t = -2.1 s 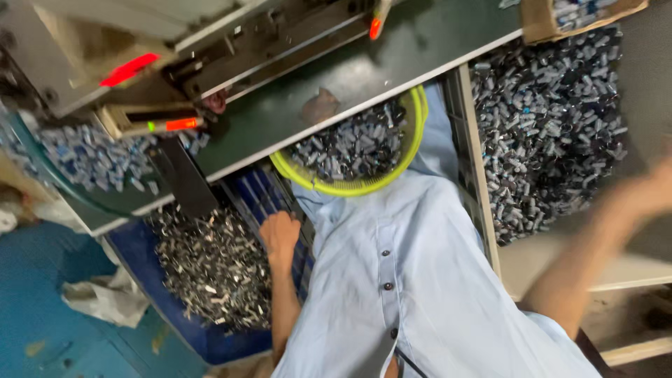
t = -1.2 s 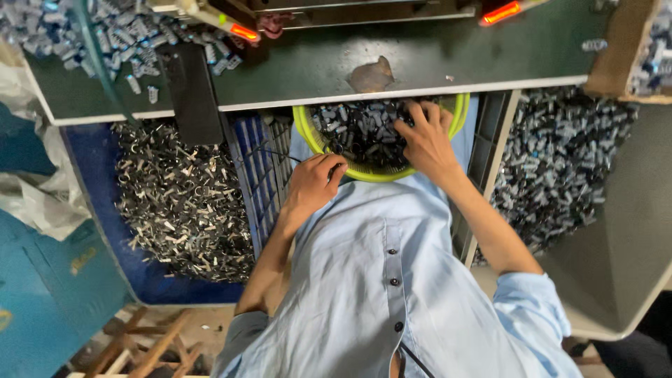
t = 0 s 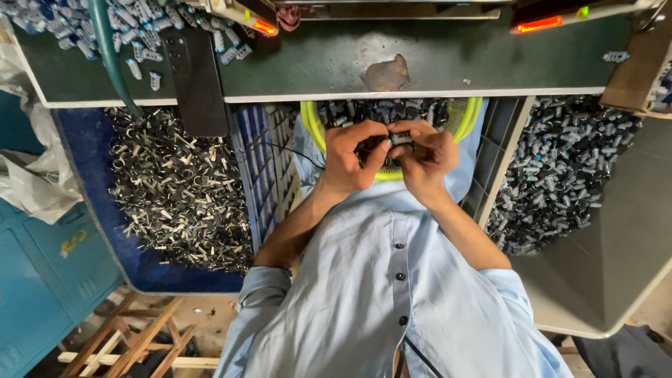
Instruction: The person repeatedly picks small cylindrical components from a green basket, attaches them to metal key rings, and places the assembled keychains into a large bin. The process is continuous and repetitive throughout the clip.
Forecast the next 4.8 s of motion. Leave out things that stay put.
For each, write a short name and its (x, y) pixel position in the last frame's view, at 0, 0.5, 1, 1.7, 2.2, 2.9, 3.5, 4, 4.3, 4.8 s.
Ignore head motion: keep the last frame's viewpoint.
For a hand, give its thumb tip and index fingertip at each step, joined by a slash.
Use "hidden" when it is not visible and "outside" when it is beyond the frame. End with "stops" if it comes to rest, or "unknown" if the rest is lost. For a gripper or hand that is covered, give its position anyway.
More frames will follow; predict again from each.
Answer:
small grey cylindrical component with blue tip: (400, 139) (427, 63) hidden hidden hidden hidden hidden hidden hidden hidden
small grey cylindrical component with blue tip: hidden hidden hidden hidden hidden hidden (391, 131) (393, 125) (415, 112) hidden
left hand: (389, 140)/(385, 134) (340, 132)/(340, 120) (309, 141)/(329, 144) (363, 133)/(360, 122) (354, 150)/(351, 144) (397, 106)/(394, 104) (371, 139)/(384, 132) (378, 138)/(378, 128) (318, 168)/(309, 166) (389, 132)/(388, 120)
right hand: (404, 141)/(421, 133) (427, 64)/(448, 53) (443, 21)/(436, 1) (383, 124)/(401, 117) (434, 13)/(435, 1) (416, 78)/(411, 71) (392, 133)/(389, 120) (399, 130)/(408, 121) (413, 113)/(429, 101) outside

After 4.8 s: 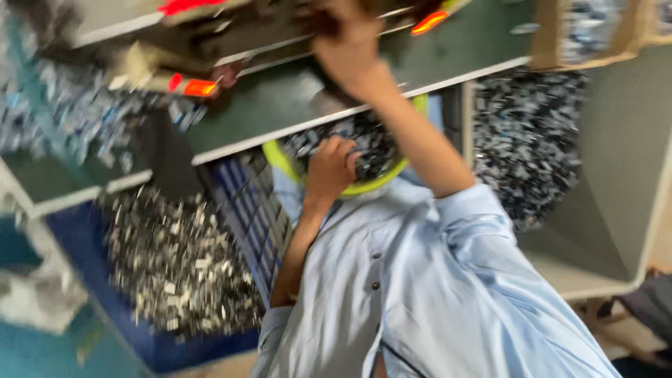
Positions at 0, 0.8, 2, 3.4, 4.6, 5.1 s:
left hand: (358, 155)/(354, 144) (309, 157)/(298, 148) (317, 161)/(320, 156) (324, 175)/(320, 168) (345, 181)/(344, 163) (347, 174)/(342, 165)
right hand: (319, 21)/outside (319, 159)/(313, 148) (296, 79)/(298, 65) (342, 165)/(352, 151) (356, 176)/(361, 163) (394, 145)/(400, 136)

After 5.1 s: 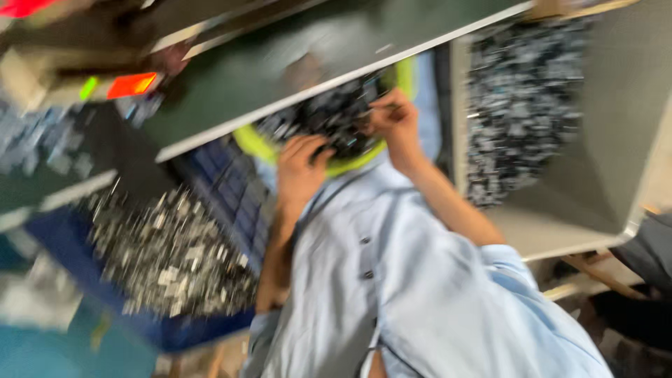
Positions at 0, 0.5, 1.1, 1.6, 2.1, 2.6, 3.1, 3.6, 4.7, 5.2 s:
small grey cylindrical component with blue tip: hidden hidden hidden (332, 146) (334, 117) (346, 1) hidden hidden hidden hidden
left hand: (329, 148)/(322, 139) (338, 144)/(330, 137) (331, 149)/(327, 142) (329, 160)/(312, 143) (310, 146)/(314, 135) (277, 163)/(282, 155) (267, 149)/(289, 149) (319, 138)/(314, 131) (263, 169)/(265, 151) (310, 134)/(322, 122)

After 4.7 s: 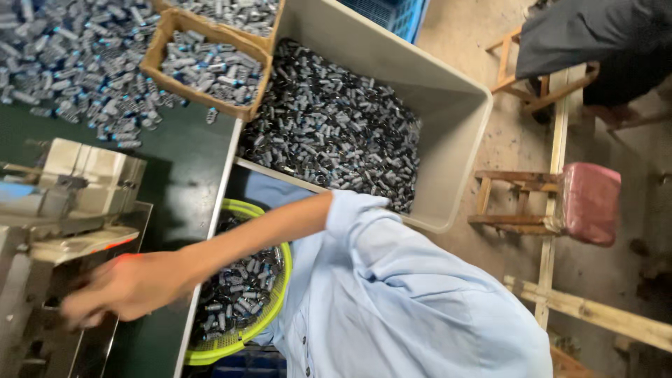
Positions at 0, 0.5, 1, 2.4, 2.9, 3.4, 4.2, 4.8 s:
small grey cylindrical component with blue tip: hidden hidden hidden hidden hidden (237, 260) (104, 261) hidden
left hand: (250, 347)/(237, 335) (249, 290)/(246, 274) (269, 265)/(263, 256) (296, 267)/(280, 243) (233, 294)/(212, 295) (238, 276)/(219, 283) (221, 306)/(210, 308) (226, 319)/(231, 315)

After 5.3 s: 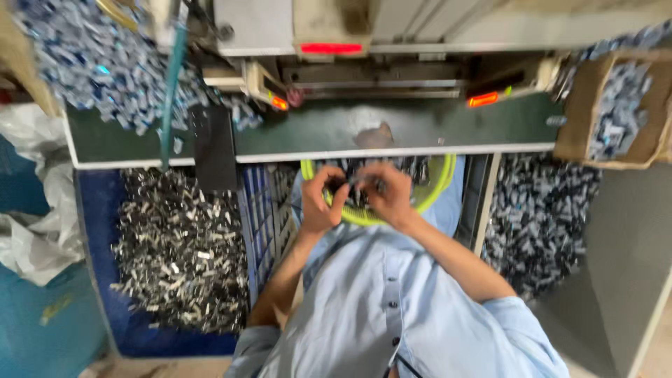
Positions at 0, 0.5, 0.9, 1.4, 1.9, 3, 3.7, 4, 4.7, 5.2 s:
small grey cylindrical component with blue tip: hidden (370, 189) (352, 205) hidden hidden hidden hidden hidden hidden hidden
small grey cylindrical component with blue tip: hidden hidden hidden hidden hidden hidden hidden (391, 206) (410, 173) hidden
left hand: (347, 185)/(343, 179) (362, 197)/(358, 189) (346, 216)/(338, 210) (331, 231)/(336, 223) (373, 208)/(366, 193) (303, 241)/(302, 229) (396, 184)/(412, 175) (384, 201)/(385, 196) (375, 195)/(369, 192) (345, 185)/(354, 197)
right hand: (368, 180)/(366, 171) (371, 190)/(381, 185) (354, 210)/(365, 201) (386, 174)/(391, 161) (397, 195)/(395, 189) (376, 92)/(375, 79) unknown

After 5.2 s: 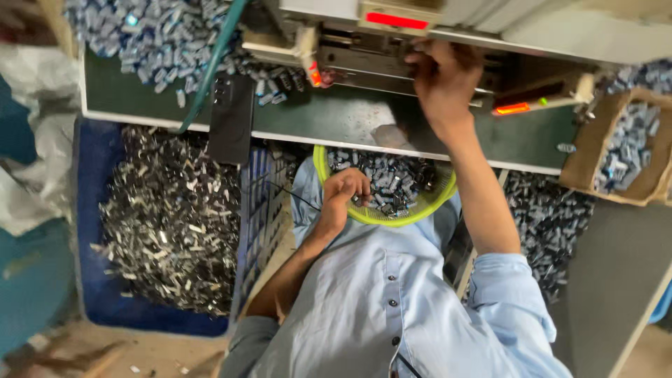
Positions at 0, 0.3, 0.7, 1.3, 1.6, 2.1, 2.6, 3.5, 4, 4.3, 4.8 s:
small grey cylindrical component with blue tip: hidden hidden (392, 182) (406, 168) (428, 103) hidden hidden hidden hidden hidden hidden
left hand: (356, 179)/(362, 192) (359, 178)/(360, 182) (382, 191)/(375, 182) (221, 292)/(239, 280) (334, 232)/(348, 214) (375, 198)/(375, 189) (389, 185)/(405, 179) (384, 200)/(383, 197) (348, 188)/(352, 200) (334, 172)/(340, 185) (334, 183)/(328, 170)
right hand: (424, 57)/(417, 45) (381, 170)/(386, 158) (391, 184)/(403, 176) (402, 167)/(419, 159) (444, 108)/(443, 98) (447, 100)/(441, 89) (419, 207)/(425, 200) (409, 185)/(429, 178) (400, 81)/(403, 60) (383, 71)/(389, 51) (344, 186)/(343, 177)

